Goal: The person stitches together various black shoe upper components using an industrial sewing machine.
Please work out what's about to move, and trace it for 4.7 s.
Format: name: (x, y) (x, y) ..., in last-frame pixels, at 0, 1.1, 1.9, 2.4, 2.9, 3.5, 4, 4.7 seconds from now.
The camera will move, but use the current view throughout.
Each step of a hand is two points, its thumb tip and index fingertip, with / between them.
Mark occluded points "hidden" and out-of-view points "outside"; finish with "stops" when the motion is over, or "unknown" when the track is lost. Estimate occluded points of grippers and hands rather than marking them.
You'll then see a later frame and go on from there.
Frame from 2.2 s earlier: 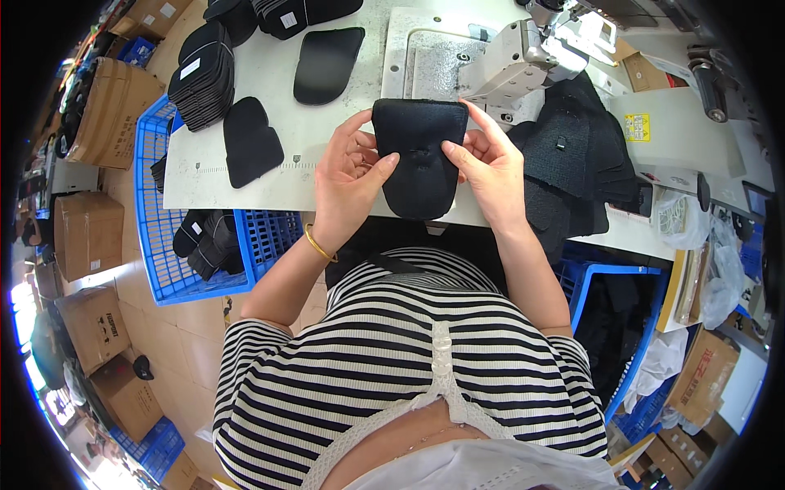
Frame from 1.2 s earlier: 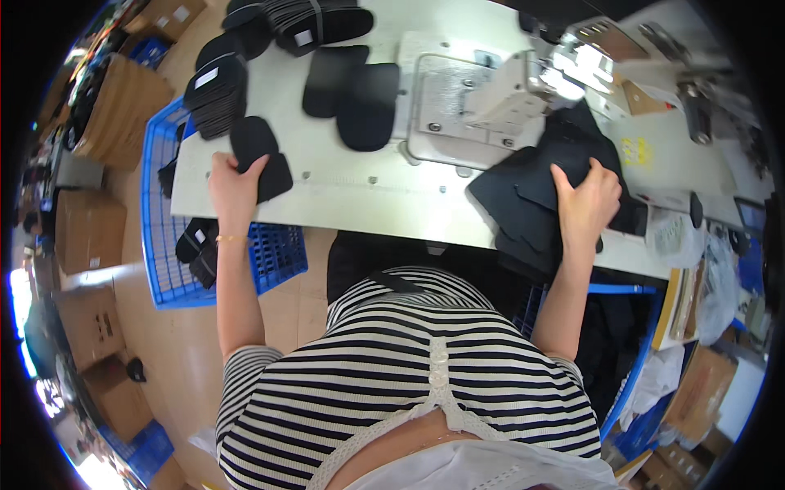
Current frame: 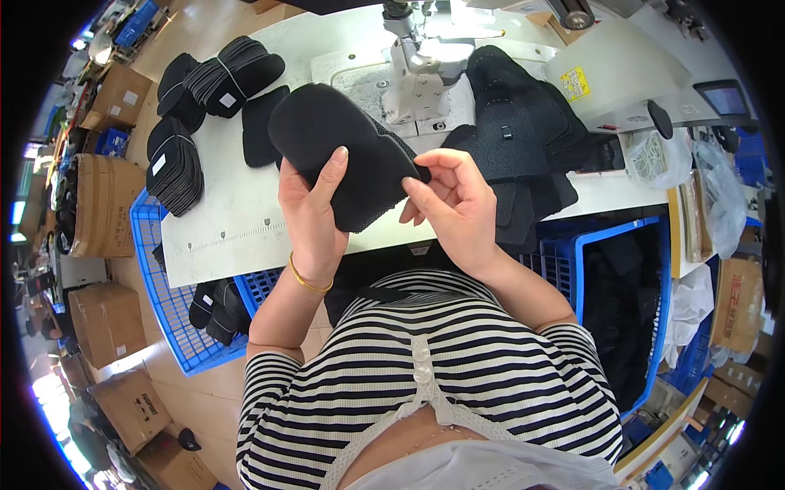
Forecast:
black shoe tongue lining piece: (343, 153) (373, 151) (362, 164) (371, 159) (364, 169) (391, 167) (426, 176) (370, 167)
left hand: (342, 151)/(329, 131) (343, 131)/(335, 121) (367, 158)/(351, 131) (359, 144)/(332, 133) (359, 152)/(346, 145) (370, 134)/(354, 112) (407, 128)/(397, 114) (368, 140)/(354, 112)
right hand: (413, 186)/(417, 158) (431, 168)/(429, 164) (410, 181)/(403, 174) (425, 172)/(417, 161) (421, 169)/(410, 161) (420, 166)/(413, 157) (459, 177)/(447, 171) (421, 184)/(409, 183)

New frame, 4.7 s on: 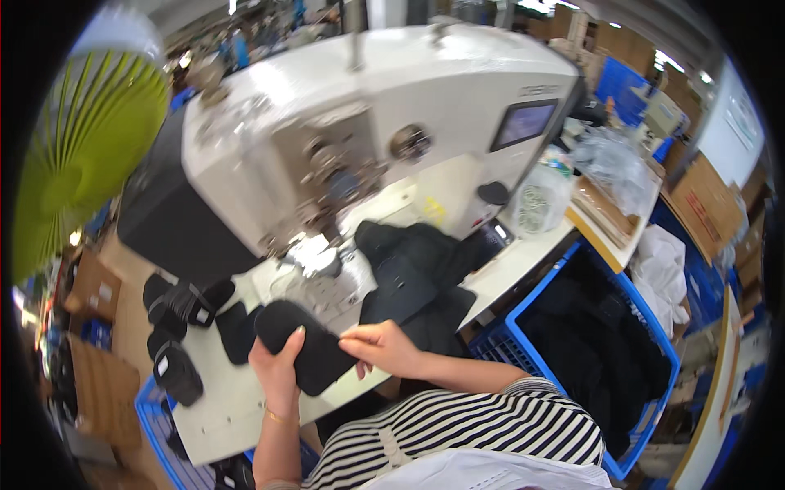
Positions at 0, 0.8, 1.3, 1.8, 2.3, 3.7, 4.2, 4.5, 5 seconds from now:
black shoe tongue lining piece: (304, 347) (286, 313) (288, 288) (286, 289) (283, 289) (283, 274) (265, 265) (265, 264) (283, 272)
left hand: (300, 329)/(286, 313) (284, 299)/(274, 289) (273, 253)/(271, 244) (274, 255)/(270, 251) (269, 253)/(268, 246) (298, 310)/(301, 286) (294, 297)/(298, 271) (297, 289)/(299, 274) (275, 282)/(279, 261)
right hand: (344, 345)/(339, 347) (334, 330)/(329, 333) (321, 278)/(322, 295) (319, 286)/(315, 300) (317, 283)/(314, 300) (315, 304)/(295, 296) (306, 291)/(290, 279) stops

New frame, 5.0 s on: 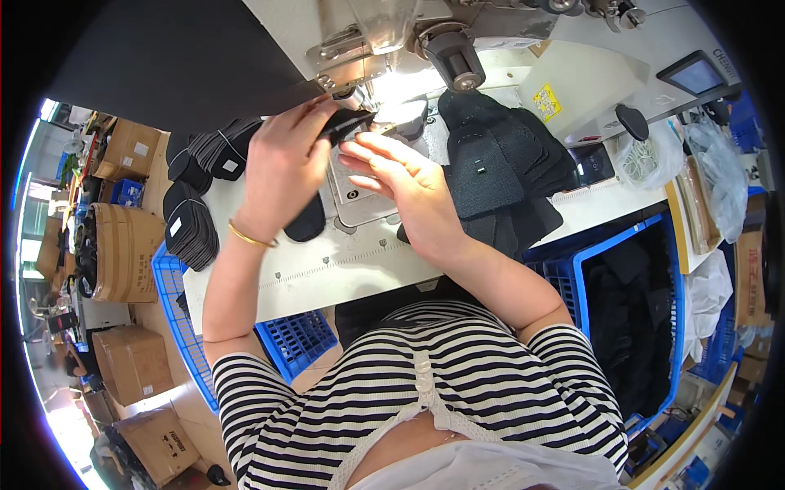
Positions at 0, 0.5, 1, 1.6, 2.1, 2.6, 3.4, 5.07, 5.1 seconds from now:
black shoe tongue lining piece: (343, 124) (357, 136) (335, 141) (344, 154) (338, 145) (307, 124) (285, 129) (343, 147) (343, 145)
left hand: (328, 135)/(341, 108) (354, 165)/(368, 140) (371, 175)/(383, 150) (366, 209)/(382, 182) (362, 189)/(374, 165) (353, 160)/(363, 137) (353, 139)/(361, 116) (375, 199)/(385, 165) (377, 196)/(386, 163)
right hand: (373, 157)/(356, 136) (373, 179)/(354, 164) (394, 177)/(369, 168) (402, 188)/(383, 195) (400, 177)/(388, 199) (389, 142)/(377, 161) (392, 154)/(377, 164) (389, 169)/(371, 168) (391, 166)/(373, 164)

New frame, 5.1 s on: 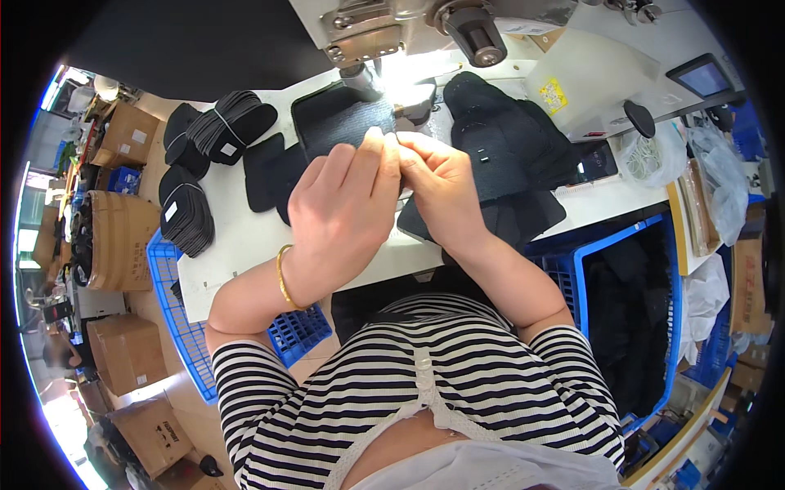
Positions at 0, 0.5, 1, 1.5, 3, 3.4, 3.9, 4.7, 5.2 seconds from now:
black stitched shoe tongue: (287, 178) (287, 178) (287, 178) (287, 178) (287, 178) (287, 178) (287, 178) (262, 200) (131, 362)
black stitched shoe tongue: (261, 171) (261, 171) (261, 171) (261, 171) (272, 164) (259, 168) (256, 128) (276, 170) (172, 335)
black shoe tongue lining piece: (343, 127) (331, 100) (348, 117) (341, 208) (363, 272) (350, 278) (363, 267) (361, 258) (226, 319)
left hand: (377, 181)/(388, 146) (380, 158)/(375, 148) (377, 165)/(372, 132) (341, 215)/(336, 189) (289, 184)/(258, 190) (277, 184)/(262, 201) (272, 146)/(267, 149) (293, 187)/(266, 174) (213, 366)/(190, 345)
right hand: (393, 151)/(373, 148) (389, 131)/(369, 124) (393, 144)/(375, 127) (382, 218)/(387, 184) (371, 256)/(366, 234) (363, 263)/(355, 244) (368, 254)/(362, 234) (373, 237)/(363, 210) (220, 335)/(236, 325)

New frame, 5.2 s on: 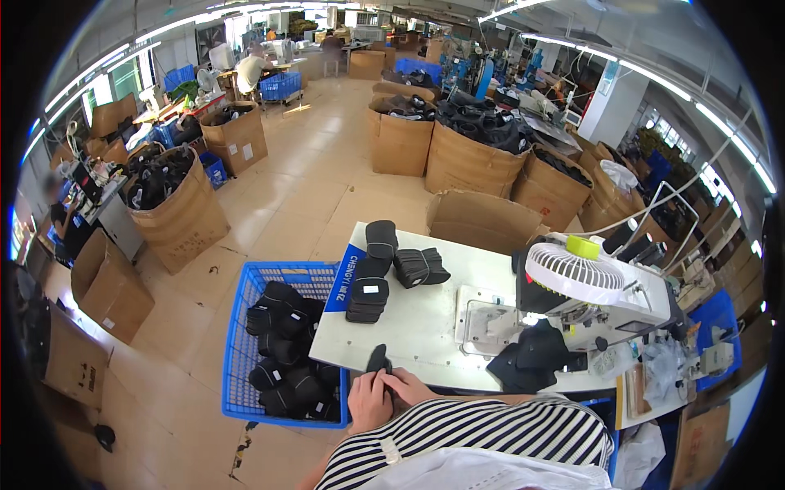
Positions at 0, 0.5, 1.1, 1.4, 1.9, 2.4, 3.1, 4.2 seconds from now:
black stitched shoe tongue: (377, 360) (295, 442) outside outside outside outside (111, 446) (121, 211)
black stitched shoe tongue: (377, 360) (303, 437) (300, 462) outside outside outside (115, 448) (130, 232)
black shoe tongue lining piece: (388, 370) (325, 434) (274, 442) (261, 478) outside outside (99, 379) (147, 217)
left hand: (384, 390)/(384, 372) (296, 433)/(267, 425) (293, 460)/(275, 461) outside outside outside (118, 455)/(118, 452) (139, 211)/(145, 217)
right hand: (384, 376)/(384, 376) (315, 431)/(306, 413) (286, 441)/(282, 439) (264, 474)/(267, 477) outside outside (95, 354)/(98, 357) (151, 207)/(156, 212)

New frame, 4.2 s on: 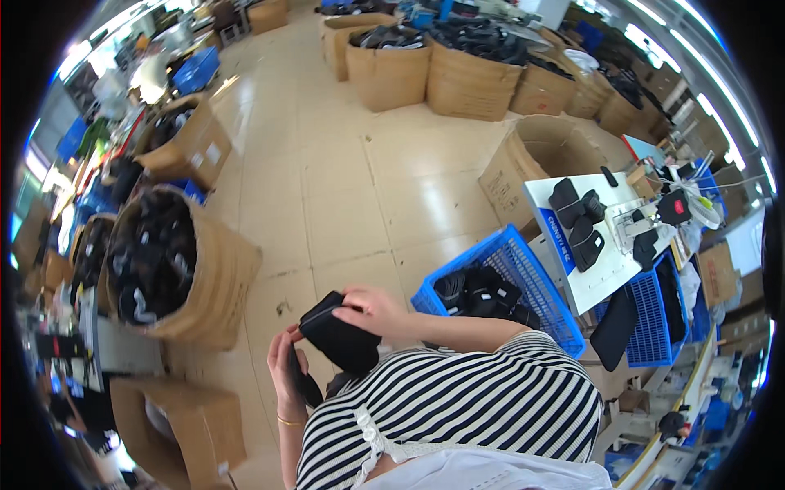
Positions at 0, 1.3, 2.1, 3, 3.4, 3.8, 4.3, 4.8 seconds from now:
black stitched shoe tongue: (304, 382) (263, 65) (264, 29) (261, 9) (267, 3) outside outside outside
black stitched shoe tongue: (304, 382) (263, 65) (264, 29) (261, 9) (267, 3) outside outside outside
black shoe tongue lining piece: (341, 334) (277, 53) (275, 24) (268, 7) (273, 2) outside stops
left hand: (282, 336)/(298, 335) (256, 58)/(257, 59) (265, 26)/(265, 26) (263, 7)/(263, 8) (272, 1)/(272, 1) outside outside outside
right hand: (338, 314)/(346, 313) (277, 52)/(280, 53) (276, 24)/(277, 25) (266, 7)/(268, 7) (272, 2)/(274, 2) outside stops

